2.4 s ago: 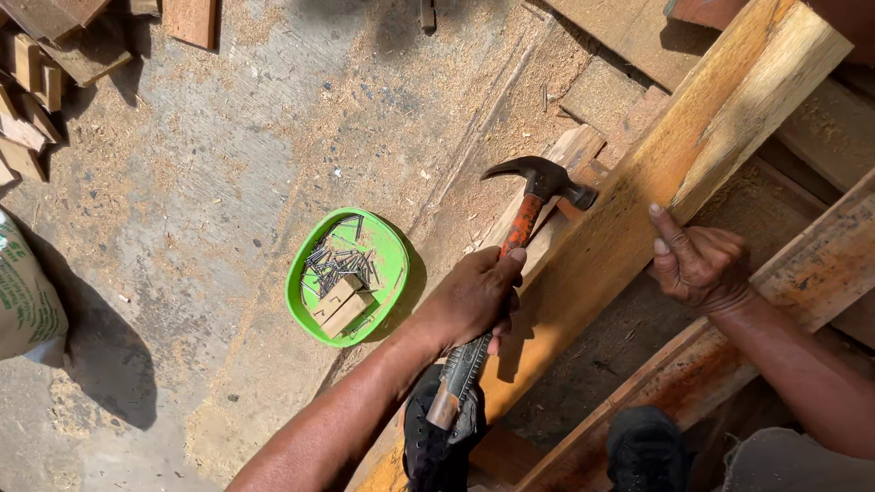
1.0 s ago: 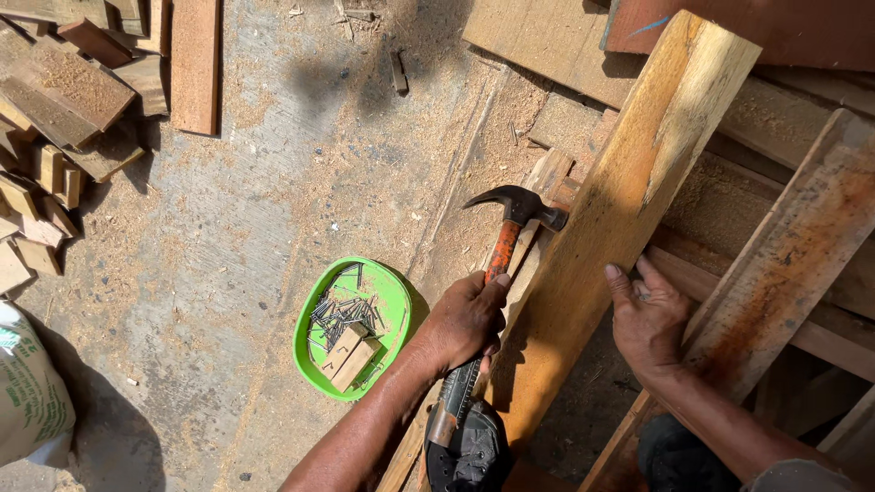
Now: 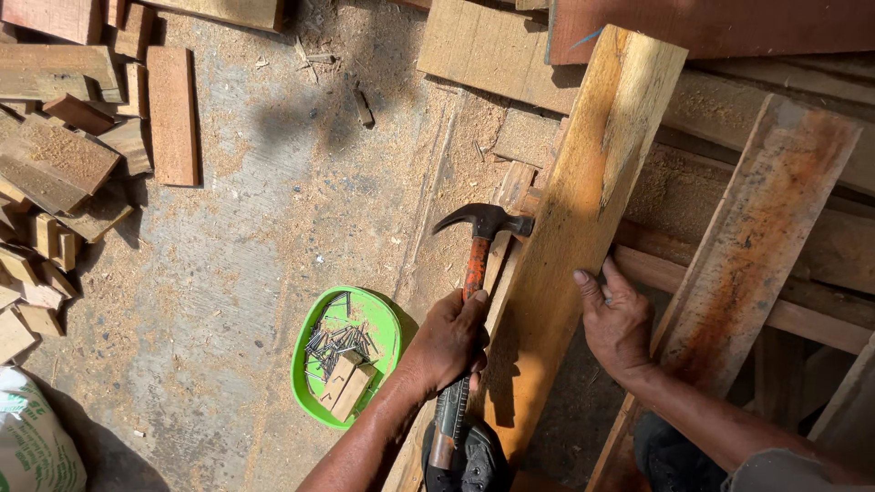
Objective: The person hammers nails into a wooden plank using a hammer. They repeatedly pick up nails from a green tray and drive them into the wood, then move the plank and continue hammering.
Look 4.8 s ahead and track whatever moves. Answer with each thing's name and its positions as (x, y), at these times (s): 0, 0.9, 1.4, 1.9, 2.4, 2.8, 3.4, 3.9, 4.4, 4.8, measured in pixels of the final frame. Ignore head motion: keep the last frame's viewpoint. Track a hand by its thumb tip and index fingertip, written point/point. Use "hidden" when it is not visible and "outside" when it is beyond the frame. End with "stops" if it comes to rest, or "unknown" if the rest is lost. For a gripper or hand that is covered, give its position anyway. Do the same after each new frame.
claw hammer with orange and black handle: (473, 284) (449, 277) (475, 283) (648, 290) (639, 281) (566, 316) (582, 399) (563, 303) (559, 372) (512, 359)
long yellow wooden plank: (544, 301) (533, 308) (542, 312) (540, 284) (550, 286) (563, 302) (555, 298) (556, 257) (543, 311) (543, 311)
left hand: (487, 293)/(491, 323) (457, 284)/(454, 316) (477, 294)/(479, 319) (597, 311)/(662, 266) (571, 338)/(626, 268) (544, 355)/(523, 347) (600, 394)/(551, 405) (578, 312)/(557, 324) (546, 390)/(517, 378) (507, 385)/(473, 384)
right hand: (575, 267)/(591, 252) (579, 278)/(605, 247) (575, 276)/(599, 252) (555, 312)/(565, 289) (565, 311)/(572, 273) (651, 284)/(651, 267) (647, 75)/(628, 97) (643, 83)/(616, 148) (678, 133)/(650, 158) (633, 237)/(621, 211)

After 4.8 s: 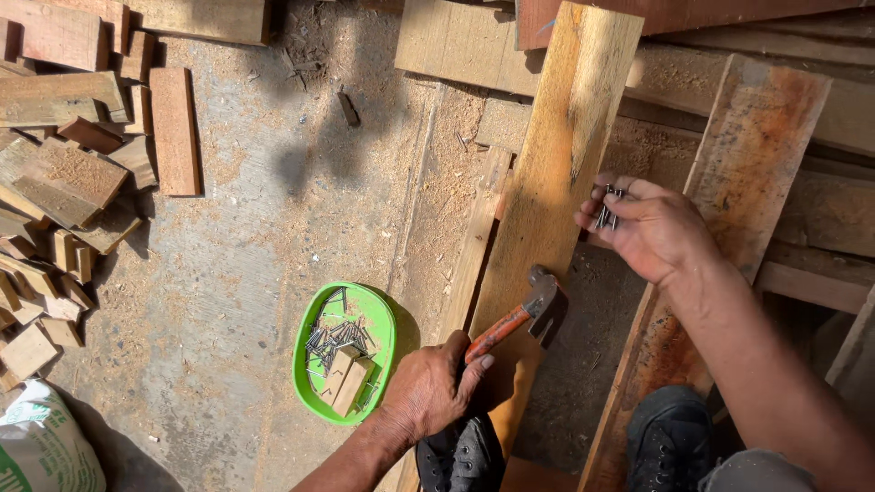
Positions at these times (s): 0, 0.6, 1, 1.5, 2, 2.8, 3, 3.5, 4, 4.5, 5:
claw hammer with orange and black handle: (495, 335) (492, 336) (468, 332) (428, 293) (469, 283) (473, 273) (486, 272) (477, 273) (468, 248) (461, 264) (468, 277)
handful of steel nails: (608, 209) (577, 209) (573, 194) (556, 213) (558, 217) (566, 218) (594, 228) (621, 228) (630, 228) (642, 224) (646, 234)
left hand: (489, 359)/(459, 363) (485, 359)/(461, 363) (460, 358)/(444, 367) (431, 319)/(417, 343) (470, 311)/(453, 335) (476, 308)/(456, 325) (484, 306)/(465, 320) (476, 307)/(450, 316) (465, 300)/(446, 316) (458, 298)/(447, 317) (459, 319)/(454, 326)
right hand: (606, 205)/(594, 181) (584, 181)/(582, 186) (561, 183)/(567, 189) (530, 204)/(538, 204) (540, 206)/(542, 209) (548, 207)/(549, 212) (595, 215)/(590, 216) (597, 222)/(607, 223) (597, 222)/(604, 210) (622, 200)/(622, 208) (625, 205)/(630, 213)

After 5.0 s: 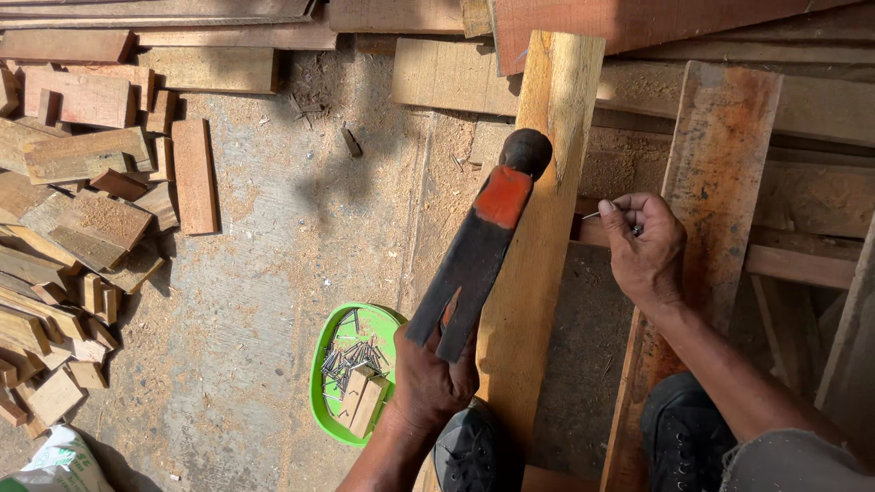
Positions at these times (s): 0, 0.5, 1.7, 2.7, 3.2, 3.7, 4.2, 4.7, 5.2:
claw hammer with orange and black handle: (468, 273) (475, 270) (523, 286) (572, 276) (613, 277) (523, 304) (517, 287) (509, 262) (506, 269)
left hand: (461, 312)/(458, 321) (477, 299)/(453, 319) (512, 315)/(484, 329) (549, 317)/(512, 324) (580, 317)/(533, 317) (518, 315)/(485, 322) (509, 292)/(495, 304) (493, 292)/(470, 309) (499, 302)/(468, 326)
right hand: (609, 200)/(615, 208) (600, 202)/(606, 208) (575, 220)/(563, 218) (534, 260)/(560, 259) (544, 268)/(565, 284) (539, 256)/(559, 279) (543, 263)/(559, 281) (541, 262)/(573, 285) (604, 236)/(628, 236)

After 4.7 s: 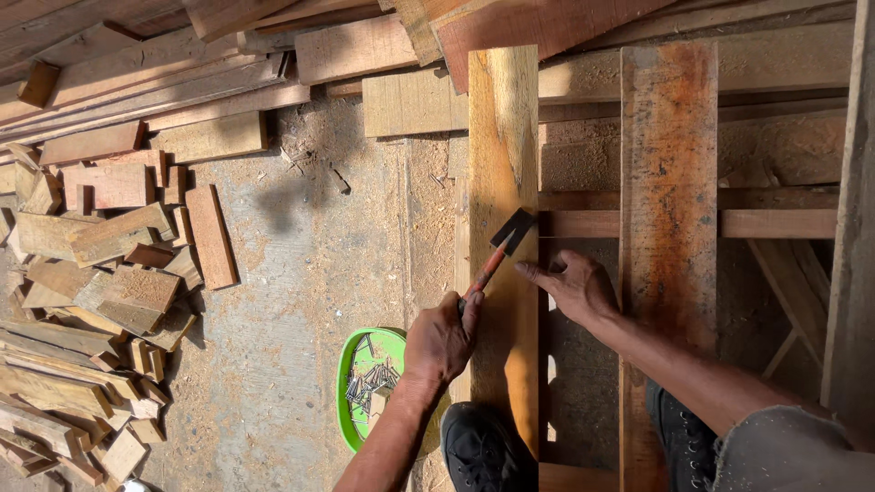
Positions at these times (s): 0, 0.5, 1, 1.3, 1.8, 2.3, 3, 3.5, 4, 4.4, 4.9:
claw hammer with orange and black handle: (485, 273) (487, 280) (495, 307) (508, 307) (504, 314) (496, 316) outside outside outside outside (620, 460)
left hand: (473, 304)/(456, 323) (483, 312)/(460, 340) (499, 327)/(478, 345) (500, 342)/(483, 344) (498, 343)/(483, 343) (475, 349)/(475, 354) outside outside outside outside (642, 471)/(639, 473)
right hand: (521, 268)/(557, 284) (573, 233)/(598, 229) (626, 183)/(618, 173) (627, 181)/(619, 171) (627, 176)/(618, 170) (621, 176)/(613, 172) (619, 159)/(612, 155) unknown

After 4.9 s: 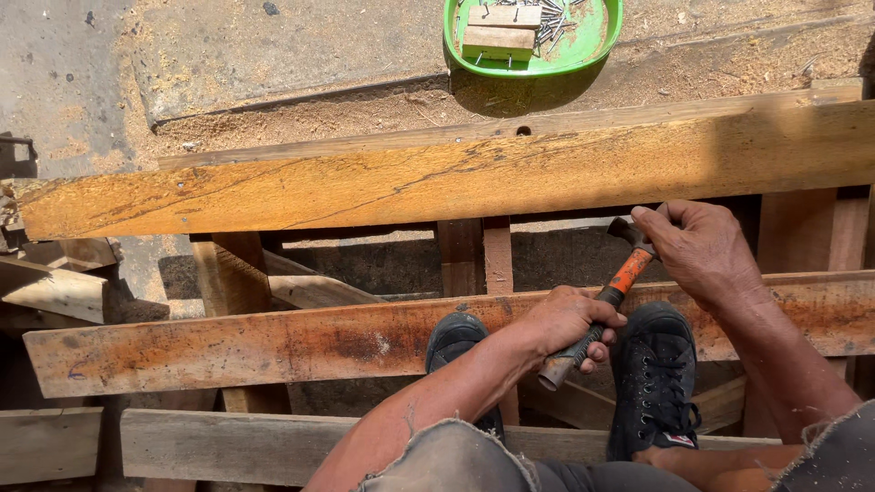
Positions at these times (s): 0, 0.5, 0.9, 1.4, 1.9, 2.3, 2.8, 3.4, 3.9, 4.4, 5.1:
claw hammer with orange and black handle: (612, 294) (564, 266) (533, 249) (508, 279) (424, 269) (425, 240) (429, 240) (448, 237) (571, 299) (525, 263) (430, 246)
long yellow wooden plank: (506, 175) (506, 175) (493, 168) (471, 178) (485, 182) stops
handful of steel nails: hidden hidden (620, 222) (577, 167) hidden hidden hidden hidden hidden hidden hidden
left hand: (612, 314)/(600, 312) (587, 296)/(580, 301) (552, 270)/(558, 273) (516, 319)/(507, 322) (391, 325)/(380, 312) (426, 259)/(401, 261) (431, 256)/(392, 263) (446, 269)/(435, 267) (569, 331)/(559, 326) (543, 280)/(541, 294) (442, 272)/(429, 265)
right hand: (637, 213)/(661, 251) (608, 216)/(618, 248) (613, 206)/(612, 190) (578, 154)/(572, 144) (507, 149)/(502, 135) (478, 164)/(498, 139) (478, 154)/(494, 142) (482, 149)/(492, 144) (486, 147)/(496, 149) (484, 143)/(492, 144) (524, 98)/(527, 85)

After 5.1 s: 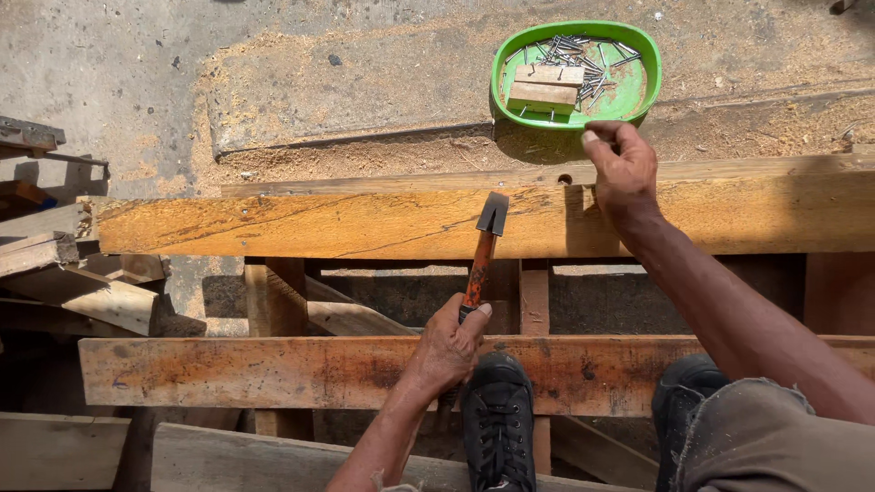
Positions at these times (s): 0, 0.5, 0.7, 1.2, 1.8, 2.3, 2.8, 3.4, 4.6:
claw hammer with orange and black handle: (477, 280) (477, 283) (469, 282) (446, 282) (458, 260) (488, 260) (480, 254) (496, 268) (489, 258)
single steel nail: hidden (564, 195) (569, 203) (548, 188) (550, 189) (543, 192) (536, 195) hidden hidden
left hand: (489, 306)/(473, 299) (490, 307)/(489, 327) (484, 306)/(480, 339) (464, 311)/(467, 331) (468, 304)/(463, 318) (483, 304)/(456, 307) (476, 301)/(453, 303) (480, 308)/(459, 297) (483, 297)/(463, 295)
right hand: (576, 146)/(578, 134) (576, 171)/(574, 170) (575, 172)/(574, 173) (538, 185)/(547, 187) (539, 189)/(550, 196) (541, 194)/(544, 197) (532, 199)/(536, 195) (570, 182)/(567, 163) (584, 180)/(581, 181)

